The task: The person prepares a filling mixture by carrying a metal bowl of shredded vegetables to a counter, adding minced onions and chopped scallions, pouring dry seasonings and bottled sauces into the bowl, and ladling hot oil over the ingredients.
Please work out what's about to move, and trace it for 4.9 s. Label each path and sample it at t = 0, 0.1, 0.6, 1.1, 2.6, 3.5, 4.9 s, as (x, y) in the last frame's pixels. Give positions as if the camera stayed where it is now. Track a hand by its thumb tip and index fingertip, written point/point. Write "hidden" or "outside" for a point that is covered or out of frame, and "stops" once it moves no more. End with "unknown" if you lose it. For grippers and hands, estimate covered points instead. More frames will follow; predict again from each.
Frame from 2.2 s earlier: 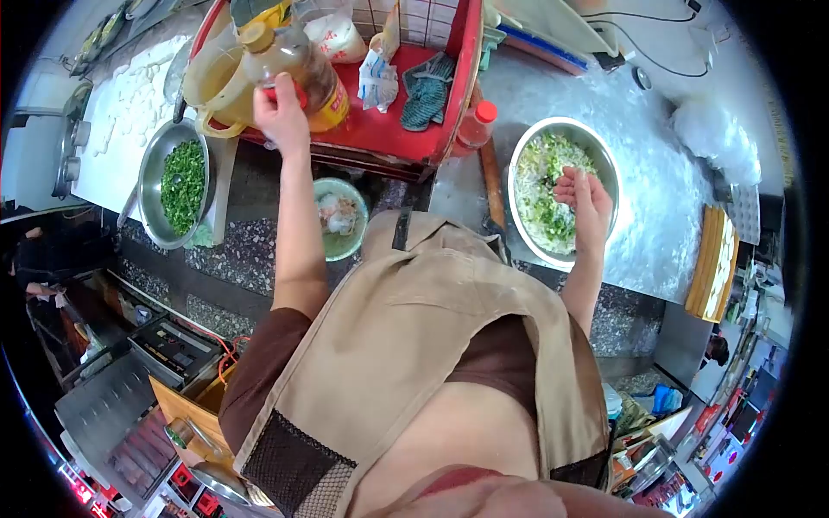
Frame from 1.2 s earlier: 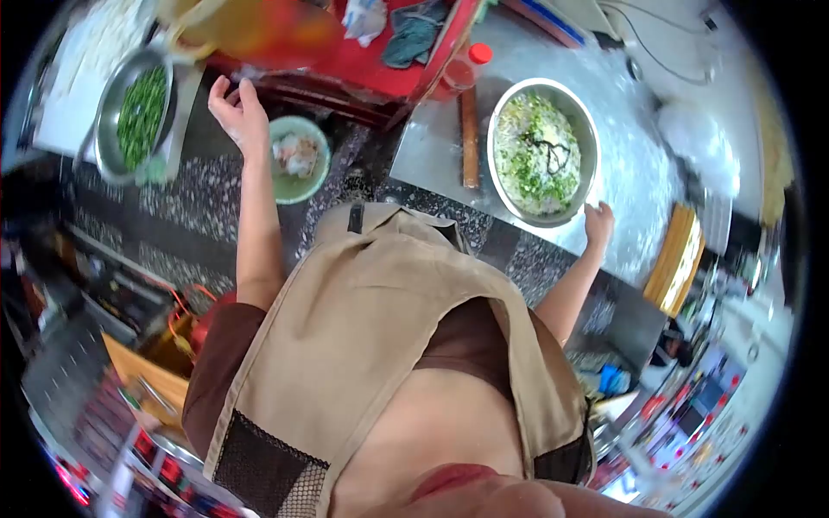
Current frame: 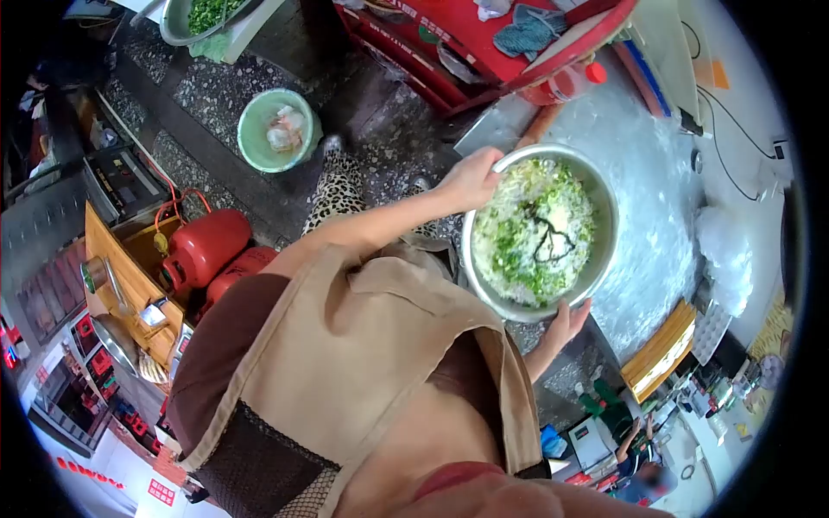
metal bowl of shredded vegetables and scallions: (540, 233) (522, 233) (372, 154) (381, 135) (363, 121) stops
left hand: (497, 172)/(500, 158) (465, 178)/(467, 164) (309, 148)/(306, 141) (350, 134)/(340, 134) (398, 49)/(403, 52) (391, 49)/(392, 45) (392, 43)/(395, 39)
right hand: (564, 300)/(587, 295) (562, 308)/(588, 299) (444, 205)/(457, 194) (425, 162)/(440, 150) (438, 50)/(453, 45) (435, 61)/(437, 61) (429, 86)/(430, 81)

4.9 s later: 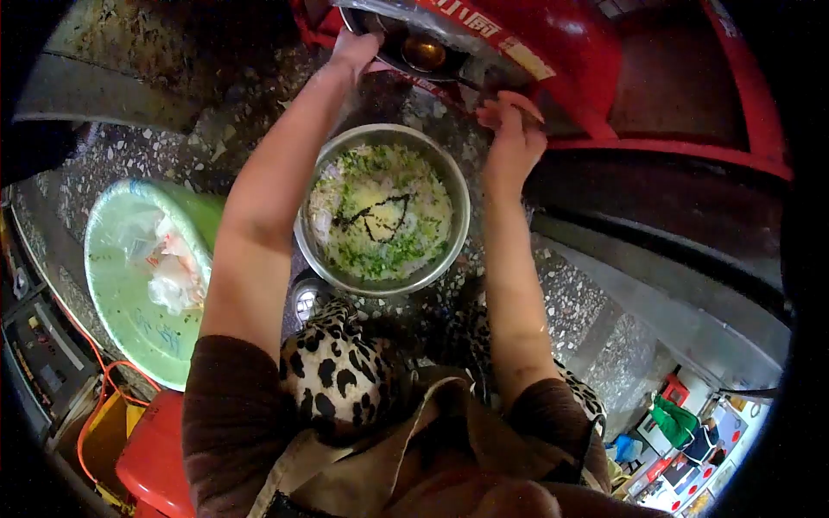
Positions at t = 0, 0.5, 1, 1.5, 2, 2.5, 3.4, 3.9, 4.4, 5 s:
long metal ladle: (464, 80) (466, 151) (464, 214) (467, 72) (447, 59) (461, 66) (482, 128) (471, 177) (461, 218) hidden
dark metal pot of oil: (409, 43) (418, 50) (427, 59) (416, 46) (416, 47) (417, 48) (420, 51) (419, 44) (418, 38) (405, 38)

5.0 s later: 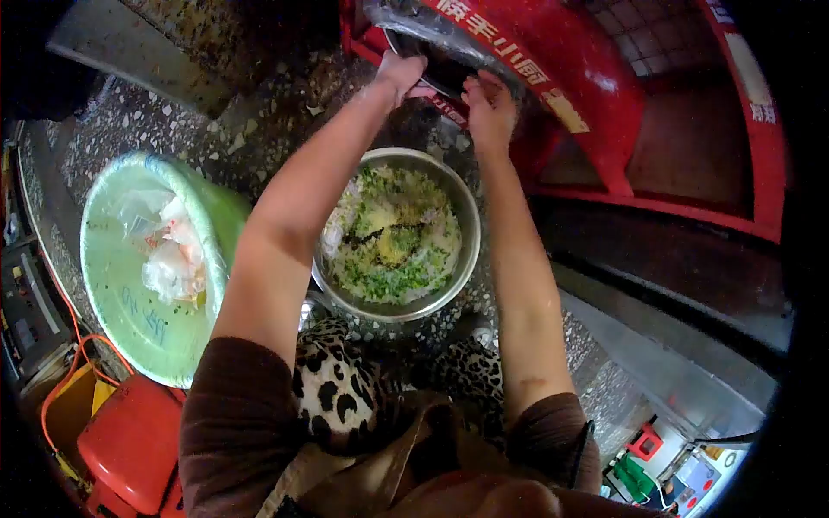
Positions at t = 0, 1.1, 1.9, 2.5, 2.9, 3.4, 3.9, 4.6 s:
metal bowl of shredded vegetables and scallions: (394, 234) (394, 234) (435, 269) hidden hidden hidden hidden (738, 359)
clear plastic cover sheet: (447, 39) (440, 69) (438, 77) hidden hidden hidden hidden hidden
left hand: (428, 58)/(425, 54) (374, 62)/(384, 44) (353, 227)/(335, 223) (421, 517)/(412, 483) (567, 499)/(552, 485) outside/(548, 512) (764, 315)/(750, 300) (681, 238)/(666, 218)
right hand: (480, 87)/(485, 79) (485, 141)/(499, 123) (503, 278)/(507, 270) (650, 414)/(658, 392) (666, 440)/(674, 422) (658, 466)/(663, 449) (678, 460)/(679, 451) (694, 332)/(691, 322)

